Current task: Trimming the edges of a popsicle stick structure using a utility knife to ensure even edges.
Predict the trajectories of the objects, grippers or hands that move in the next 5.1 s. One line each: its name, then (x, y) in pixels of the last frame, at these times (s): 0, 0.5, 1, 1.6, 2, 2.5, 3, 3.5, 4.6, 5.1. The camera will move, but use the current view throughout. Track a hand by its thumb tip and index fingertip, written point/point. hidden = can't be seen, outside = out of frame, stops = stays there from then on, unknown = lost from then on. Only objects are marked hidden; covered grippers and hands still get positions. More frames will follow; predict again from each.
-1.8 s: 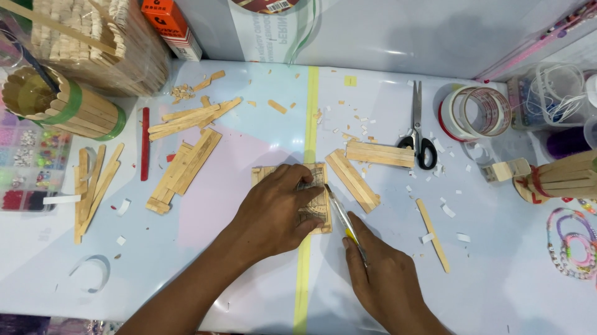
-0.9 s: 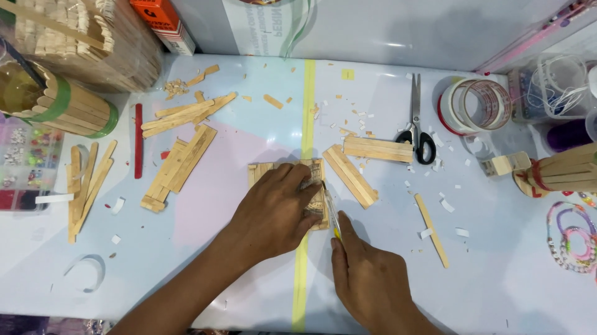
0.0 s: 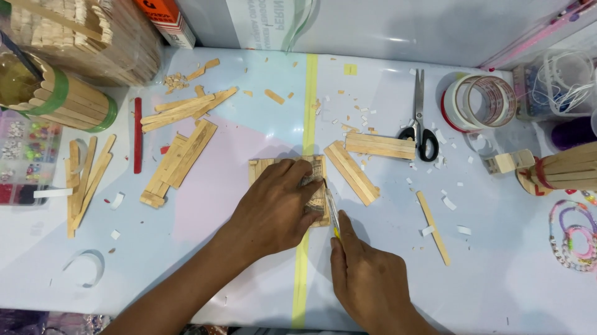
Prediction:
yellow utility knife: (335, 223) (335, 224) (335, 230) (339, 244) (337, 244) (336, 245) (338, 251) stops
left hand: (319, 213)/(316, 184) (318, 213)/(316, 187) (318, 215)/(316, 187) (317, 216)/(315, 188) (317, 199)/(315, 192) stops
right hand: (337, 245)/(341, 214) (337, 247)/(341, 216) (336, 252)/(341, 220) (340, 269)/(347, 233) (339, 268)/(345, 234) (340, 270)/(345, 237) (340, 276)/(345, 242) stops

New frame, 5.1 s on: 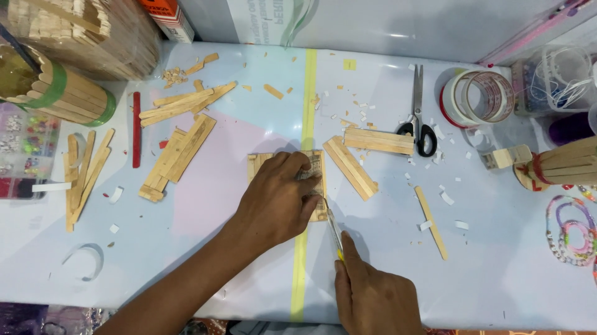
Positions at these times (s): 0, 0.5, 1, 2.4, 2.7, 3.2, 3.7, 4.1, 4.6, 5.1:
yellow utility knife: (338, 244) (348, 245) (376, 217) (352, 173) (345, 174) (345, 198) (382, 184) (383, 189) (344, 172) (348, 137)
square popsicle stick panel: (287, 187) (288, 188) (289, 187) (290, 192) (289, 205) (293, 220) (289, 222) (289, 233) (293, 182) (301, 158)
clear plastic protractor: (312, 182) (313, 183) (312, 180) (315, 183) (315, 183) (318, 206) (370, 181) (389, 103) stops
wider glued stick strip: (379, 140) (379, 140) (379, 140) (379, 140) (379, 140) (379, 140) (379, 140) (379, 140) (379, 140) (398, 135)
left hand: (317, 197)/(315, 181) (315, 195)/(314, 188) (334, 205)/(305, 142) (289, 193)/(293, 145) (292, 202)/(288, 146) (274, 203)/(276, 155) (280, 216)/(266, 165) (261, 222)/(222, 177) (269, 224)/(248, 178) (248, 154)/(255, 136)
right hand: (341, 268)/(346, 235) (351, 271)/(358, 235) (380, 242)/(384, 209) (347, 188)/(334, 160) (341, 185)/(331, 174) (330, 224)/(341, 185) (363, 195)/(362, 193) (360, 204)/(373, 178) (330, 180)/(331, 157) (344, 143)/(339, 127)

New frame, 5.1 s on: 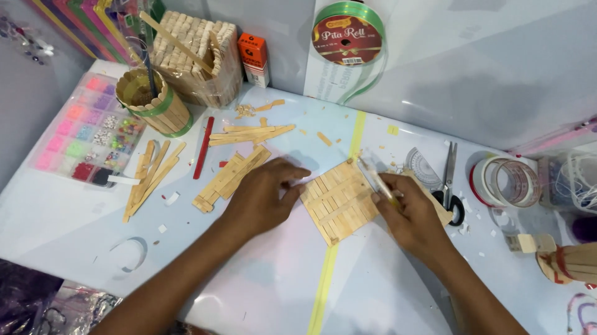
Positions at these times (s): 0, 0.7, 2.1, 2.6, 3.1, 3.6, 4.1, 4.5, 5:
yellow utility knife: (385, 192) (342, 234) (342, 238) (355, 239) (352, 239) (343, 238) stops
left hand: (298, 188)/(306, 174) (319, 201)/(321, 181) (322, 192)/(326, 181) (319, 192)/(322, 177) (325, 203)/(325, 175) (323, 203)/(324, 176) (325, 207)/(325, 176) (324, 212)/(329, 182) (326, 212)/(329, 179)
right hand: (381, 196)/(379, 181) (351, 250)/(345, 225) (348, 253)/(344, 227) (361, 252)/(355, 229) (357, 252)/(352, 228) (349, 252)/(344, 228) stops

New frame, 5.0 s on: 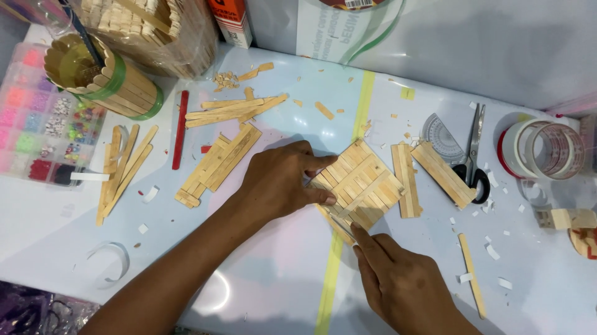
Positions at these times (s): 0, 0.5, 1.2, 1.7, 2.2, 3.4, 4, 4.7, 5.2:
yellow utility knife: (349, 235) (350, 237) (353, 239) (359, 245) (351, 238) (347, 236) (349, 237) (351, 239) (356, 245)
right hand: (360, 253)/(353, 225) (361, 254)/(355, 227) (362, 258)/(357, 230) (369, 261)/(363, 234) (359, 250)/(354, 225) (354, 255)/(349, 227) (357, 257)/(350, 227) (360, 259)/(353, 231) (361, 263)/(357, 233)

